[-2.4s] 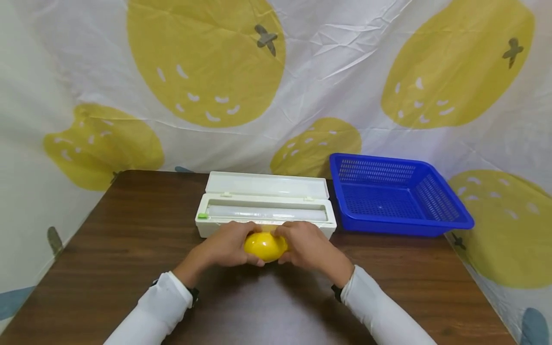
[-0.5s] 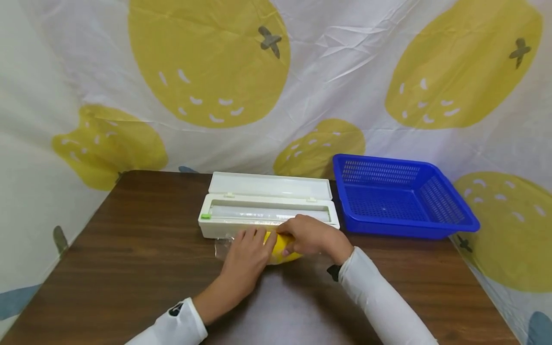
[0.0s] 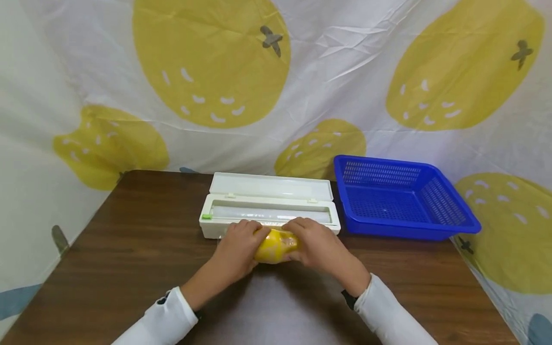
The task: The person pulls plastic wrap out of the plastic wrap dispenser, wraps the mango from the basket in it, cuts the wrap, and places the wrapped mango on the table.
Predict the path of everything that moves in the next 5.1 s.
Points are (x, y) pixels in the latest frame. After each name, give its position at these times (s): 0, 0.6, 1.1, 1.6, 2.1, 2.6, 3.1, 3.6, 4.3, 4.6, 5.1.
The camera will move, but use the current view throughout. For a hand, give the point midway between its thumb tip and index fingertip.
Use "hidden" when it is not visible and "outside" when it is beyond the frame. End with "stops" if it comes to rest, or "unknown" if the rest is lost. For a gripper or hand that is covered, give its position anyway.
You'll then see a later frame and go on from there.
left hand: (260, 240) (261, 239) (261, 244) (262, 243) (260, 241) (263, 246) stops
right hand: (277, 240) (281, 246) (282, 247) (282, 248) (281, 244) (284, 246) (285, 247) (286, 249) (284, 251) (283, 250) (278, 246)

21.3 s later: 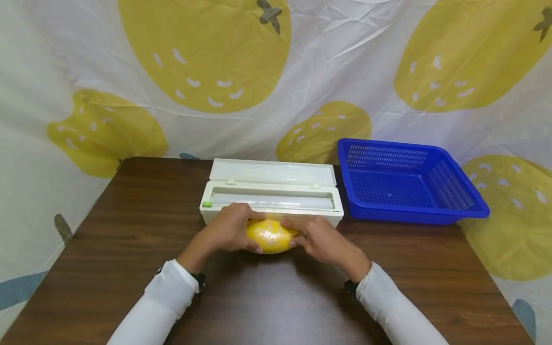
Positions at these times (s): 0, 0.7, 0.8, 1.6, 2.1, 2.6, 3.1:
clear plastic wrap sheet: (271, 233) (272, 235) (273, 236) (242, 244) stops
left hand: (262, 231) (261, 232) (260, 234) (220, 205) (214, 204) (214, 204) unknown
right hand: (280, 229) (279, 230) (279, 231) (245, 209) (206, 204) (211, 207) unknown

